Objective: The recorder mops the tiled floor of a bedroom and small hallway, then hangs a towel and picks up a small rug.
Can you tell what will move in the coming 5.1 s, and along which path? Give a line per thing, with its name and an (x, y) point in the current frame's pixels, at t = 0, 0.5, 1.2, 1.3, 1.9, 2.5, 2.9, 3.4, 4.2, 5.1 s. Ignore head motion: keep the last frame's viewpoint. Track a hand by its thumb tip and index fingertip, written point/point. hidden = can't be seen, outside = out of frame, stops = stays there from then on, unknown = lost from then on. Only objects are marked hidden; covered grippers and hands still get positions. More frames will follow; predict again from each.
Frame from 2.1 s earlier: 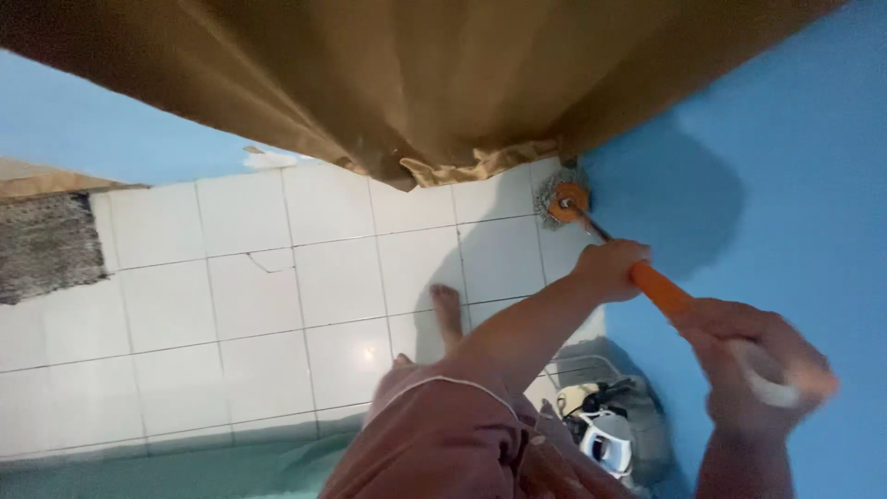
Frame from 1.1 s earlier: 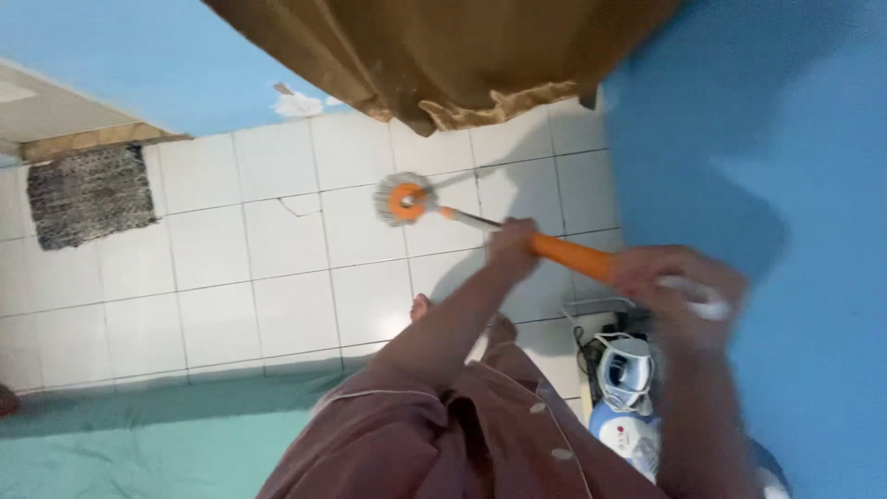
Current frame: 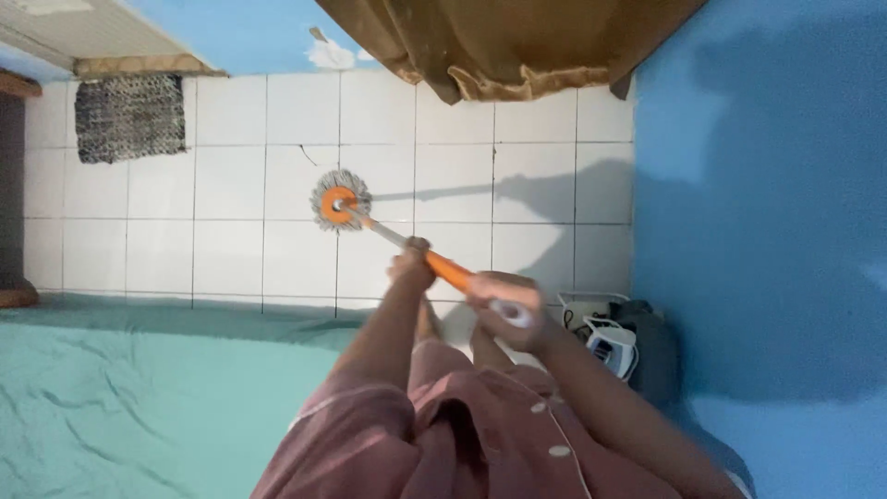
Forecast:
orange-handled spin mop: (396, 240) (606, 306) (356, 395) (330, 391) (497, 473) (341, 439) (409, 472) outside outside outside
left hand: (439, 266)/(430, 246) (668, 339)/(665, 329) (411, 382)/(403, 372) (378, 386)/(374, 365) (573, 479)/(564, 451) (402, 414)/(399, 402) (465, 444)/(460, 429) outside outside outside
right hand: (477, 313)/(481, 313) (712, 428)/(710, 427) outside outside outside outside outside outside outside outside

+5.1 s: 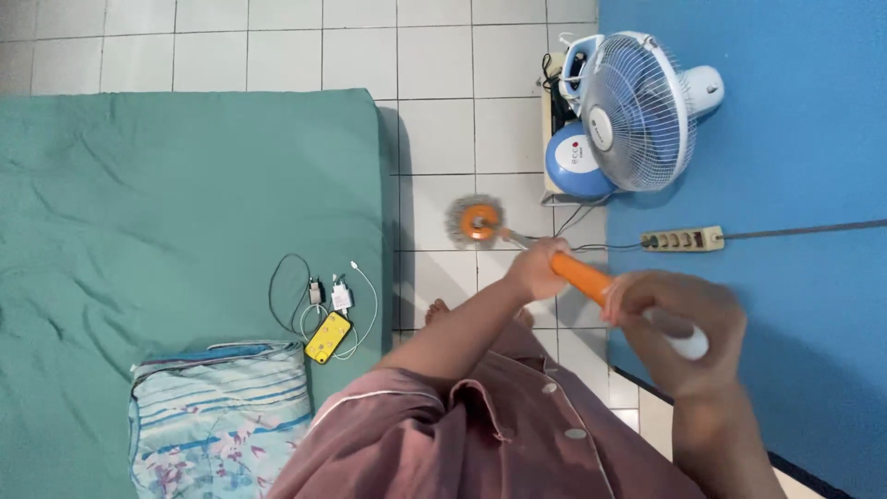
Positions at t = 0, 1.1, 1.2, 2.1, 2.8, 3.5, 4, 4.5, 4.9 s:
orange-handled spin mop: (525, 243) (512, 342) (513, 343) outside outside (629, 424) (652, 354) (702, 457) (675, 414)
left hand: (565, 275)/(565, 258) (553, 295)/(543, 288) (550, 291)/(541, 287) (543, 451)/(530, 446) (604, 451)/(587, 446) (655, 355)/(637, 360) (668, 313)/(649, 317) (719, 409)/(710, 399) (671, 382)/(656, 378)
right hand: (618, 311)/(623, 318) (695, 314)/(684, 317) (692, 332)/(682, 331) outside outside outside/(868, 467) (852, 470)/(853, 466) outside outside

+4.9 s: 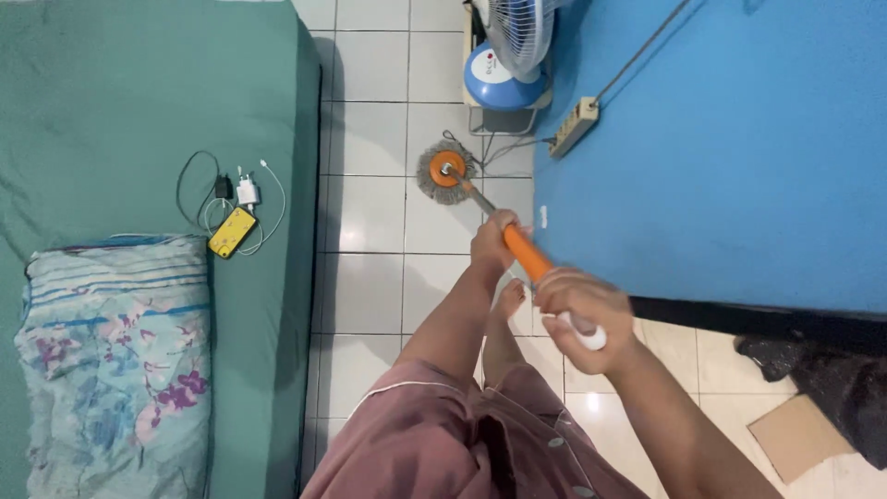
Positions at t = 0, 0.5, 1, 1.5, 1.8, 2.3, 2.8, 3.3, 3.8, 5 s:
orange-handled spin mop: (489, 209) (546, 248) (559, 252) (536, 260) (430, 325) (298, 332) outside (421, 437) outside (683, 482)
left hand: (529, 230)/(517, 231) (590, 265)/(579, 264) (600, 290)/(587, 280) (580, 277)/(565, 279) (502, 307)/(495, 303) (380, 296)/(371, 302) (354, 446)/(346, 449) (461, 350)/(451, 346) (479, 473)/(471, 472) (650, 369)/(632, 370)
right hand: (549, 313)/(555, 318) (673, 309)/(674, 321) (710, 335)/(700, 338) (611, 375)/(618, 382) (601, 311)/(599, 320) (356, 437)/(358, 442) outside outside outside outside

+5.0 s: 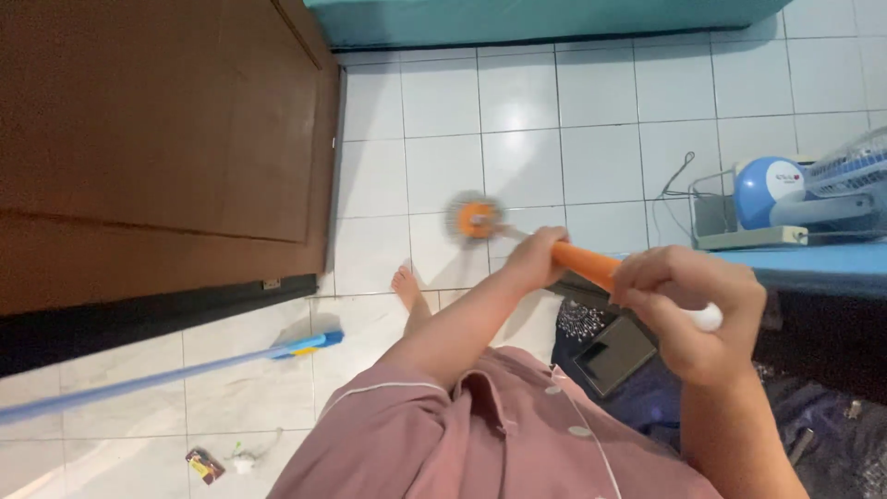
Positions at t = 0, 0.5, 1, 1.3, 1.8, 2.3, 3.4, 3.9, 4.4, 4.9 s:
orange-handled spin mop: (521, 237) (442, 285) (509, 309) (507, 321) (379, 319) (506, 265) (528, 233) (545, 210) (510, 280) (505, 165)
left hand: (566, 264)/(565, 246) (487, 293)/(485, 287) (562, 329)/(562, 315) (563, 341)/(559, 333) (437, 309)/(434, 304) (531, 301)/(536, 286) (541, 301)/(534, 294) (563, 291)/(566, 261) (544, 351)/(537, 344) (510, 232)/(512, 210)
right hand: (638, 297)/(636, 296) (584, 348)/(587, 351) (636, 417)/(628, 406) (620, 466)/(629, 457) (506, 373)/(508, 370) (539, 396)/(541, 390) (503, 351)/(508, 346) (563, 297)/(566, 278) (512, 414)/(522, 412) (480, 253)/(483, 239)

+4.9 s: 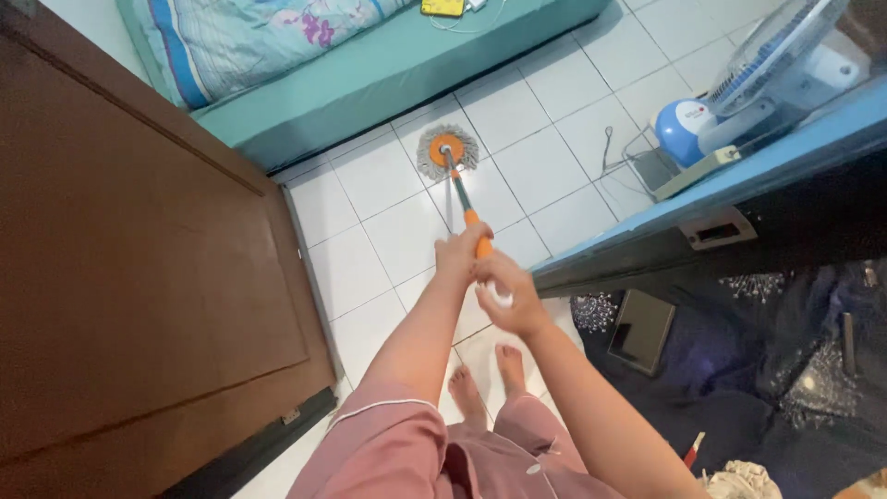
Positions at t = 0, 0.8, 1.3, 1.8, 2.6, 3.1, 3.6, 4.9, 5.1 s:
orange-handled spin mop: (466, 205) (486, 195) outside outside outside outside outside outside outside
left hand: (496, 260)/(489, 240) (505, 184)/(506, 186) outside outside outside outside outside outside outside
right hand: (481, 289)/(479, 275) (480, 209)/(522, 137) outside outside (646, 135)/(658, 140) (654, 129)/(682, 128) (718, 162)/(715, 161) outside outside

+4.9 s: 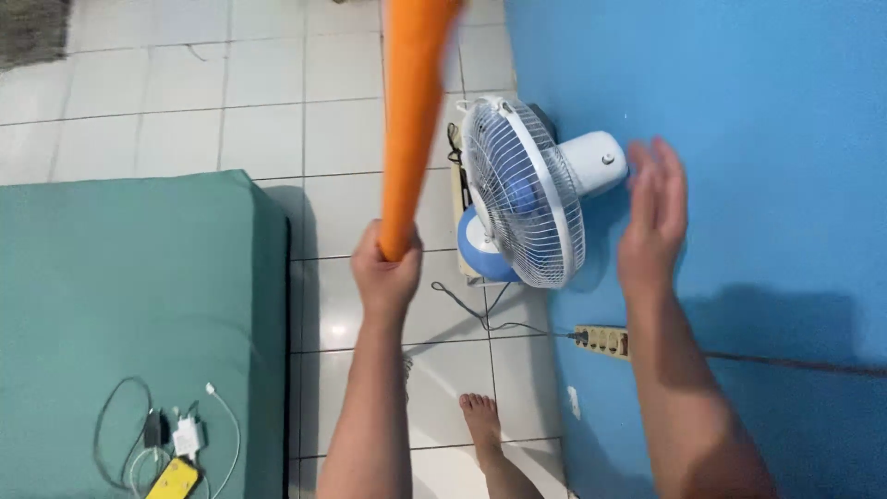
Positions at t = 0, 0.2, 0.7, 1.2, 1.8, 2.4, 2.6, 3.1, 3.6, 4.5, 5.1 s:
orange-handled spin mop: (395, 236) (436, 313) outside outside outside outside outside outside outside outside outside
left hand: (412, 231)/(403, 234) (450, 315)/(438, 316) outside outside outside outside outside outside outside outside outside
right hand: (647, 176)/(658, 140) outside/(746, 314) outside unknown

